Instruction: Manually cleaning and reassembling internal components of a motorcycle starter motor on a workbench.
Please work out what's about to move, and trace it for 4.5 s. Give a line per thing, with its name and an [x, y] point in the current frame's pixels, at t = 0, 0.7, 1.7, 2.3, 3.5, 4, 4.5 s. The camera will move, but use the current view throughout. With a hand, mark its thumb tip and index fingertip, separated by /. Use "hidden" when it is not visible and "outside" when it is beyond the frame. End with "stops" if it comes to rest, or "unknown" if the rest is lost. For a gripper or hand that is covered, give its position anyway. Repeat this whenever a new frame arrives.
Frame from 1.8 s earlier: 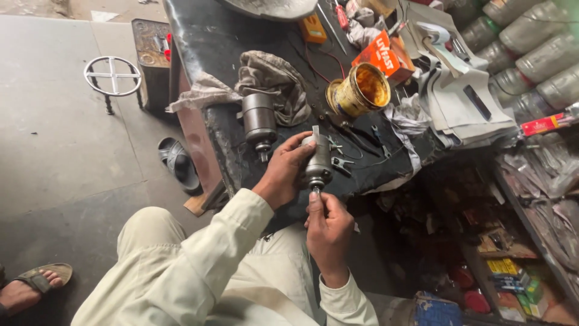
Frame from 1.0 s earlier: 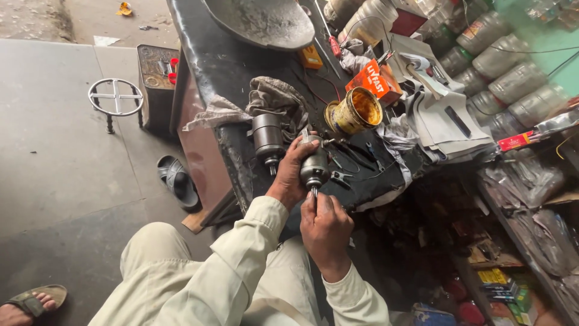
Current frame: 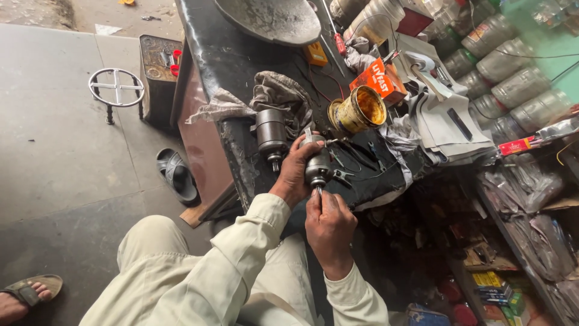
silver starter motor: [317, 163] [317, 166] [342, 180] [338, 177] [328, 175] stops
left hand: [321, 145]/[317, 133] [321, 146]/[314, 135] [331, 161]/[340, 187] [322, 162]/[336, 183] [310, 159]/[321, 185] stops
right hand: [316, 194]/[318, 200] [316, 195]/[317, 205] [376, 169]/[368, 165] [367, 167]/[357, 164] [353, 163]/[349, 162] stops

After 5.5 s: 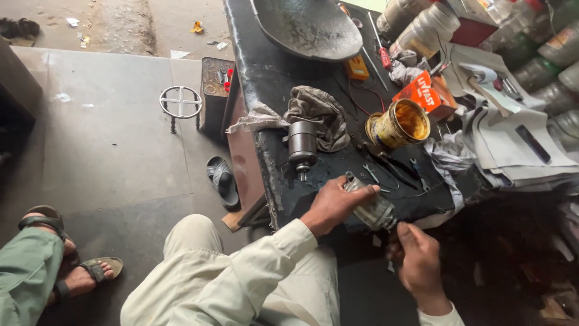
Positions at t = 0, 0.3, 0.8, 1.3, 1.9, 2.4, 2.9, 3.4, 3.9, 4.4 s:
silver starter motor: [371, 206] [366, 207] [371, 197] [359, 171] stops
dark grey starter motor: [301, 145] [301, 145] [307, 145] [335, 154] [398, 187] [398, 187] [352, 156] [328, 143] [328, 151] [318, 159]
dirty grey rag: [308, 111] [308, 111] [308, 111] [308, 111] [305, 109] [461, 127] [424, 158] stops
left hand: [376, 189]/[361, 195] [383, 193]/[351, 183] [321, 143]/[301, 123] [322, 176]/[306, 133] [304, 99]/[302, 98] [380, 158]/[375, 123] [327, 167]/[316, 135] [313, 154]/[293, 117] [307, 172]/[297, 127] [304, 180]/[288, 138]
right hand: [399, 229]/[397, 232] [380, 232]/[379, 235] [363, 219]/[368, 227] [343, 186]/[374, 169] [378, 188]/[392, 176] [486, 124]/[473, 127] [403, 157]/[407, 150] [352, 149]/[348, 142] [364, 153]/[361, 149] [328, 170]/[327, 164]

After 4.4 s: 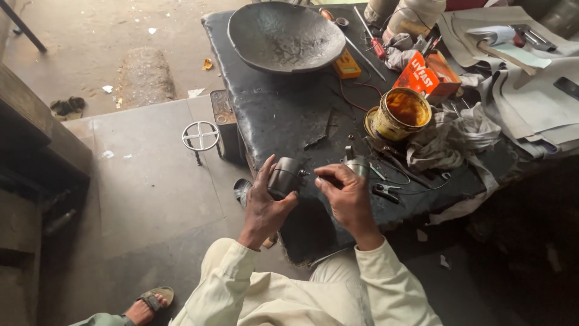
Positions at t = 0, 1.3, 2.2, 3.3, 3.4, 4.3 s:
dark grey starter motor: [283, 177] [280, 179] [284, 179] [282, 171] [284, 161] [291, 139]
left hand: [294, 194]/[272, 155] [294, 197]/[273, 158] [295, 196]/[273, 157] [293, 186]/[273, 150] [296, 177]/[275, 140] [367, 205]/[336, 189]
right hand: [317, 180]/[315, 174] [314, 173]/[315, 179] [314, 185]/[313, 173] [366, 175]/[363, 173] [378, 167]/[376, 166] [349, 138]/[350, 138]

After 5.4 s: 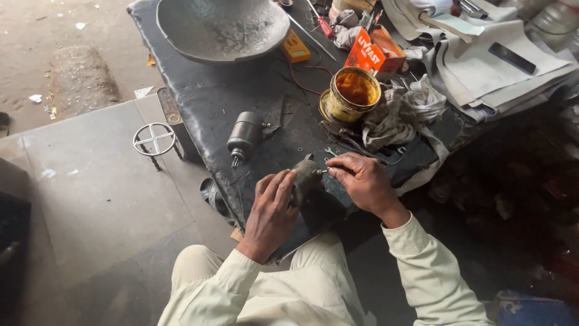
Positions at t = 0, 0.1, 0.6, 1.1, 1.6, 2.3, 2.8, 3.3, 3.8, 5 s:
silver starter motor: [305, 179] [303, 179] [300, 179] [298, 179] [298, 182] [302, 180] [306, 179] [307, 179] [303, 180] [289, 185]
left hand: [295, 205]/[292, 173] [294, 207]/[293, 170] [294, 209]/[293, 169] [292, 209]/[289, 166] [298, 212]/[287, 165] [300, 210]/[289, 165] [300, 209]/[288, 164] [301, 209]/[287, 165] [299, 209]/[288, 168] [291, 215]/[277, 180]
right hand: [331, 171]/[329, 163] [329, 172]/[326, 165] [324, 174]/[327, 169] [323, 177]/[322, 170] [318, 178]/[321, 171] [318, 177]/[323, 170] [319, 178]/[324, 171] [317, 179]/[323, 170] [317, 179]/[321, 173] [336, 165]/[334, 158]

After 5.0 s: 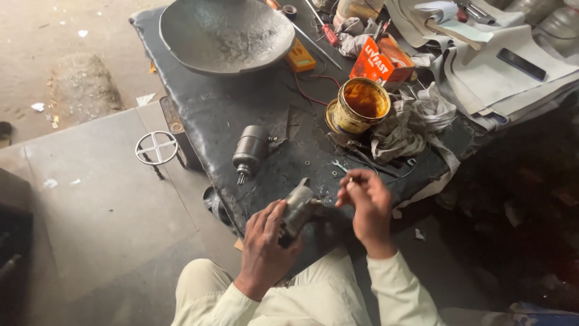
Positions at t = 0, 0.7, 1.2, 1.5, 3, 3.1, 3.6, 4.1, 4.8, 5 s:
silver starter motor: [297, 209] [288, 213] [287, 213] [288, 215] [288, 217] [290, 218] [288, 218] stops
small metal nut: hidden hidden [308, 194] [323, 198] [320, 197] [314, 201] [307, 201] stops
left hand: [299, 238]/[285, 203] [291, 233]/[271, 203] [292, 236]/[270, 205] [293, 239]/[271, 206] stops
right hand: [345, 186]/[343, 178] [313, 171]/[315, 173] [311, 189]/[311, 193] [328, 196]/[323, 195] [326, 197]/[321, 192] [322, 199]/[316, 193] [310, 206]/[308, 197] [306, 211]/[309, 201] [317, 221]/[314, 198] [318, 220]/[315, 196]

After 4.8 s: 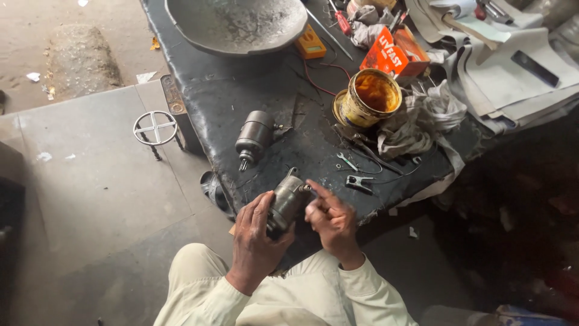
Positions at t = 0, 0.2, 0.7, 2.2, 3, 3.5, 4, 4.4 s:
right hand: [316, 206]/[314, 183] [318, 204]/[315, 181] [329, 204]/[315, 185] [299, 190]/[302, 178] [300, 196]/[300, 179] [310, 193]/[304, 179] [296, 189]/[295, 177] [293, 188]/[301, 175]

